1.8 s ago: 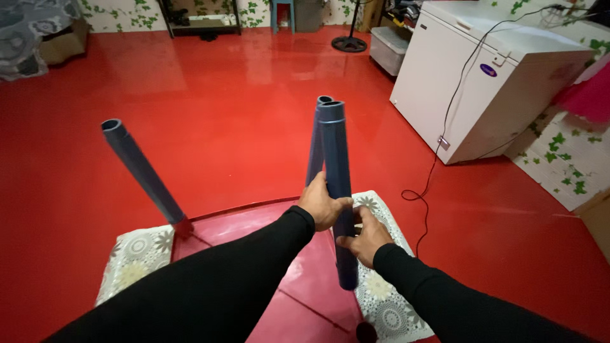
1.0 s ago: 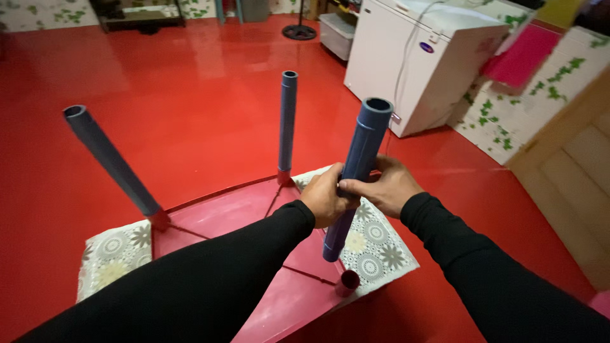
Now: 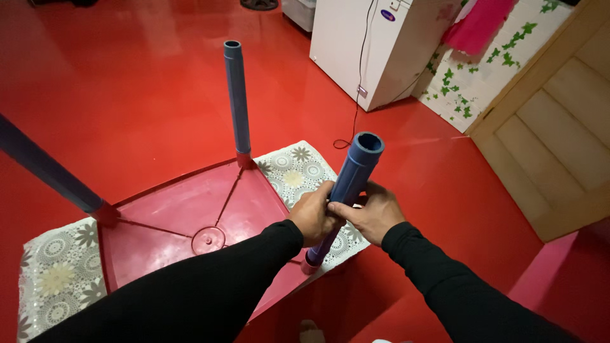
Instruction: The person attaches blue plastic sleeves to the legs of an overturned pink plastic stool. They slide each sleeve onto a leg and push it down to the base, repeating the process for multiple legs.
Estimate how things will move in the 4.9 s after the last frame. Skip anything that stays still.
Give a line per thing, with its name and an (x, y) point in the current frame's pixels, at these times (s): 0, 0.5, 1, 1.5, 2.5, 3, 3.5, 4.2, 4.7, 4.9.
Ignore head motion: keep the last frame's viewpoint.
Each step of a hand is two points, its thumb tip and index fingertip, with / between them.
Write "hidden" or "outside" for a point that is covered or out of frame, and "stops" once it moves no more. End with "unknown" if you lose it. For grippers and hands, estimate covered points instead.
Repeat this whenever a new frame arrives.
blue plastic tube leg: (343, 195) (340, 202) (339, 212) (337, 218) (343, 209) (339, 212) (328, 226) (336, 210) (336, 213) (331, 231)
left hand: (341, 218)/(337, 199) (333, 222)/(336, 201) (338, 234)/(336, 208) (330, 244)/(329, 219) (358, 235)/(334, 198) (360, 237)/(321, 204) (333, 232)/(341, 215) (351, 237)/(328, 202) (356, 243)/(316, 202) (343, 248)/(340, 194)
right hand: (333, 207)/(346, 191) (331, 215)/(344, 197) (328, 228)/(336, 209) (326, 230)/(345, 210) (342, 225)/(334, 200) (348, 232)/(326, 197) (325, 207)/(350, 190) (348, 224)/(326, 197) (349, 229)/(325, 169) (332, 214)/(348, 163)

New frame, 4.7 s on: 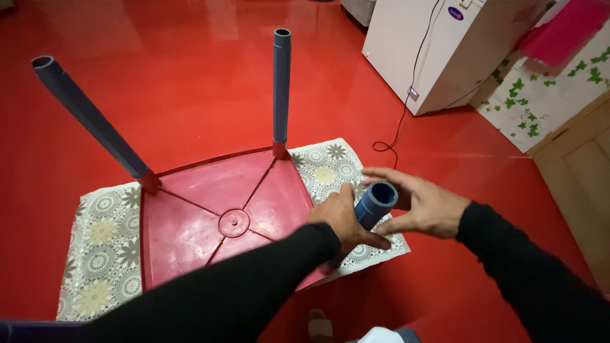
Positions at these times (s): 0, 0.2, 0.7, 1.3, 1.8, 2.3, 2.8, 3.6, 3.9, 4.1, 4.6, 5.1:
blue plastic tube leg: (366, 215) (358, 232) (358, 236) (376, 218) (361, 233) (361, 237) (377, 219) (362, 234) (362, 236) (363, 236) (380, 216) (363, 235)
left hand: (382, 250)/(347, 201) (367, 252)/(373, 197) (367, 241)/(376, 223) (398, 245)/(364, 205) (360, 249)/(376, 191) (366, 245)/(378, 225) (391, 249)/(366, 207) (371, 238)/(392, 217) (371, 238)/(388, 226) (375, 243)/(385, 222) (399, 249)/(375, 206) (375, 244)/(394, 214)
right hand: (377, 234)/(362, 169) (362, 215)/(388, 167) (365, 211)/(386, 200) (387, 229)/(363, 200) (368, 214)/(415, 168) (370, 216)/(398, 206) (391, 221)/(372, 191) (369, 219)/(414, 197) (372, 211)/(402, 207) (377, 212)/(402, 204) (395, 221)/(382, 193) (378, 214)/(414, 181)

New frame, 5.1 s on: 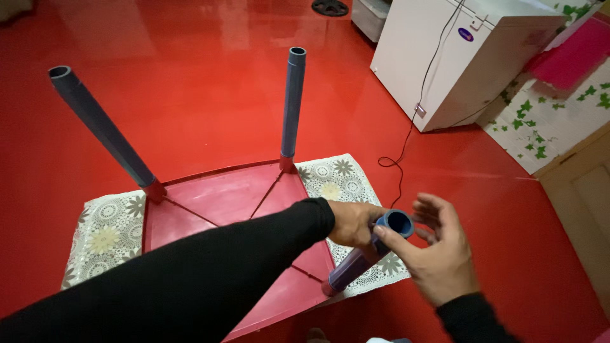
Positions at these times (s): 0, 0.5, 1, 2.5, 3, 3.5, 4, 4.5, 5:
blue plastic tube leg: (368, 253) (368, 255) (384, 235) (369, 253) (384, 231) (361, 252) (366, 258) (384, 239) (370, 253)
left hand: (380, 263)/(399, 233) (380, 259)/(390, 242) (403, 265)/(377, 220) (388, 270)/(388, 234) (408, 263)/(380, 219) (372, 261)/(384, 241) (385, 268)/(388, 244) (404, 270)/(370, 228) (369, 275)/(383, 218)
right hand: (384, 233)/(421, 201) (381, 232)/(404, 216) (398, 240)/(378, 211) (385, 241)/(389, 210) (397, 240)/(380, 202) (374, 231)/(401, 216) (384, 235)/(405, 225) (401, 247)/(384, 221) (389, 233)/(429, 198)

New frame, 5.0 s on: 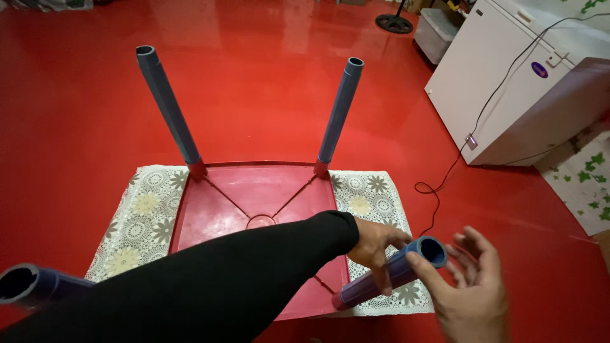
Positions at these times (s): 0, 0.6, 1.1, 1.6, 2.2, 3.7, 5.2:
blue plastic tube leg: (392, 274) (392, 275) (409, 264) (390, 275) (390, 279) (393, 280) (394, 285)
left hand: (387, 296)/(411, 243) (400, 296)/(410, 264) (427, 299)/(400, 246) (388, 298)/(413, 252) (392, 292)/(403, 273) (397, 294)/(413, 278) (399, 306)/(414, 282)
right hand: (416, 258)/(466, 233) (404, 254)/(427, 239) (425, 280)/(404, 244) (407, 254)/(457, 237) (405, 259)/(430, 256) (404, 256)/(433, 258) (404, 264)/(436, 256)

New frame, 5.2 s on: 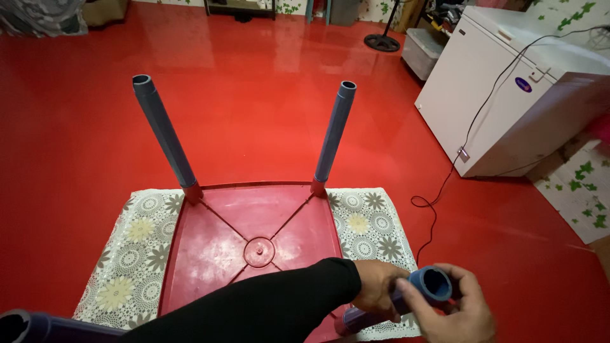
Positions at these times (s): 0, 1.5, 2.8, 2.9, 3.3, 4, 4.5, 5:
blue plastic tube leg: (395, 302) (397, 294) (394, 299) (394, 299) (400, 292) (398, 294) (396, 296) (407, 287)
left hand: (401, 324)/(415, 298) (408, 319)/(414, 287) (399, 296)/(415, 290) (394, 310)/(407, 294) (406, 324)/(412, 280) (402, 316)/(410, 295) (399, 321)/(405, 296) (429, 318)/(394, 268)
right hand: (403, 280)/(435, 271) (409, 283)/(432, 264) (406, 283)/(436, 273) (408, 281)/(435, 271) (413, 287)/(428, 255) (393, 293)/(426, 252) (398, 286)/(423, 272) (416, 302)/(402, 267)

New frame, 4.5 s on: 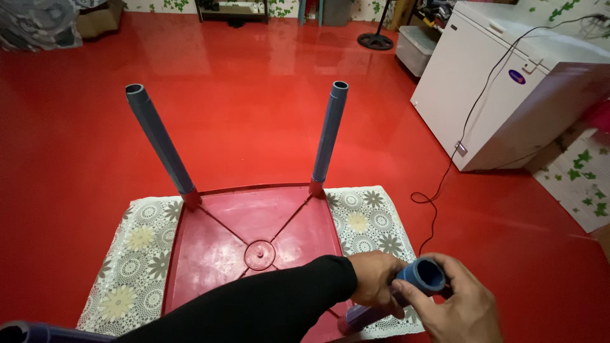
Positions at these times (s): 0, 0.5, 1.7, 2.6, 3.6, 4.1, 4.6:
blue plastic tube leg: (396, 293) (406, 285) (398, 298) (398, 297) (414, 285) (411, 282) (394, 291)
left hand: (400, 319)/(406, 293) (429, 315)/(394, 265) (403, 321)/(418, 286) (403, 334)/(414, 261) (429, 315)/(398, 270) (436, 322)/(396, 264) (398, 304)/(402, 286)
right hand: (398, 284)/(423, 269) (416, 299)/(401, 264) (409, 287)/(433, 266) (417, 278)/(455, 229) (428, 291)/(415, 256) (431, 303)/(412, 235) (403, 278)/(423, 258)

